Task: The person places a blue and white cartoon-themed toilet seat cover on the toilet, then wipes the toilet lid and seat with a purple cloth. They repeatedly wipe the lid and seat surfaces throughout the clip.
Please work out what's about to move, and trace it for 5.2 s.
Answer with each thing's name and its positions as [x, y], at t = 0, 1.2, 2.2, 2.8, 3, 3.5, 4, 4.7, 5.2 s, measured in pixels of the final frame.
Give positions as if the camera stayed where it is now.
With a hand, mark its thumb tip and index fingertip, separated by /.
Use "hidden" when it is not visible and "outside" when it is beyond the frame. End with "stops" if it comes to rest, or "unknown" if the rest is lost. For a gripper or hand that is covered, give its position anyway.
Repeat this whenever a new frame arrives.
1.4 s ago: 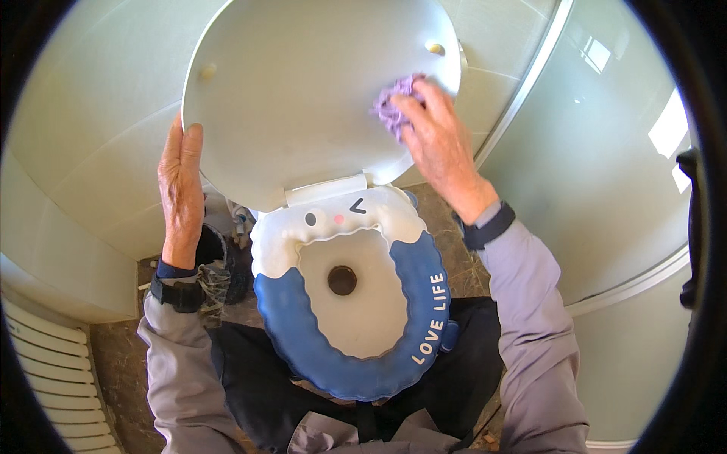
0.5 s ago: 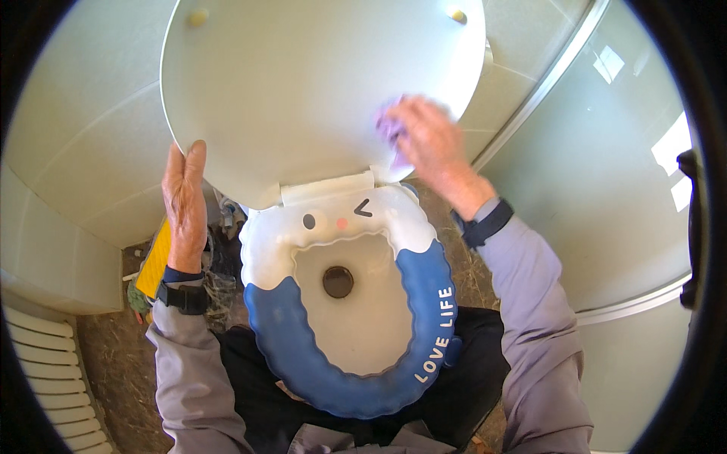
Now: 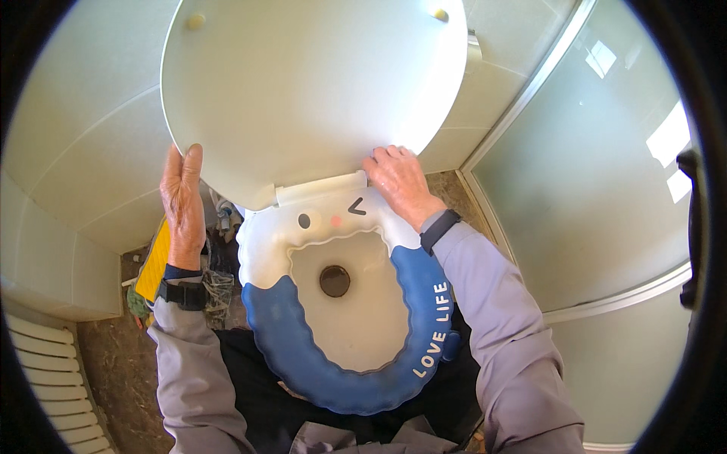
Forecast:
purple cloth: hidden [371, 183] [391, 171] [390, 161] [429, 73] [385, 197] [441, 61] [234, 7] outside
left hand: [193, 146]/[198, 133] [196, 152]/[203, 136] [198, 155]/[202, 138] [197, 154]/[201, 136] [198, 155]/[201, 136] [199, 158]/[202, 139] [207, 159]/[208, 138] [209, 157]/[207, 134] [202, 159]/[213, 140]
right hand: [378, 172]/[374, 170] [374, 178]/[368, 168] [400, 183]/[393, 169] [402, 163]/[396, 157] [432, 92]/[426, 88] [387, 193]/[386, 185] [468, 35]/[452, 38] outside outside

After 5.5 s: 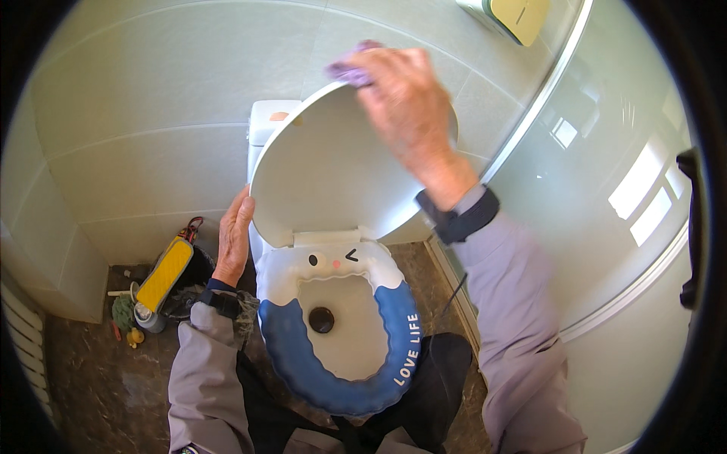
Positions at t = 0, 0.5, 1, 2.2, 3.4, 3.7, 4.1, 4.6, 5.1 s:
purple cloth: [356, 67] [334, 117] [279, 159] [270, 232] [310, 230] [368, 106] [333, 225] [356, 134] [375, 95]
right hand: [367, 84]/[351, 62] [353, 93]/[353, 87] [297, 136]/[300, 130] [281, 233]/[277, 231] [325, 228]/[314, 221] [382, 125]/[377, 109] [344, 223]/[335, 218] [374, 148]/[368, 144] [381, 113]/[383, 103]

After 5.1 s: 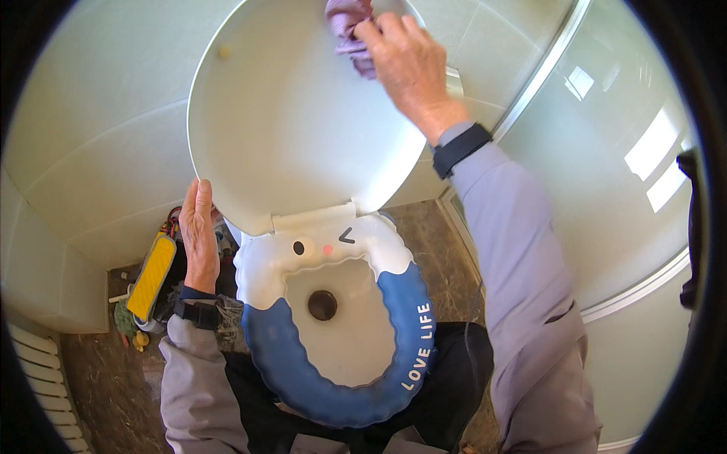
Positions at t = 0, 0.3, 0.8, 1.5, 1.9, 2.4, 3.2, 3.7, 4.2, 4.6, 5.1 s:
purple cloth: [352, 31] [348, 196] [386, 124] [356, 200] [347, 185] [338, 201] [353, 198] [358, 199] [320, 205] [260, 188] [258, 233]
right hand: [364, 53]/[364, 40] [362, 187]/[354, 182] [393, 143]/[391, 135] [368, 201]/[362, 186] [364, 185]/[358, 178] [362, 203]/[350, 200] [363, 197]/[356, 195] [370, 193]/[366, 191] [331, 204]/[327, 202] [254, 189]/[256, 177] [263, 233]/[266, 223]

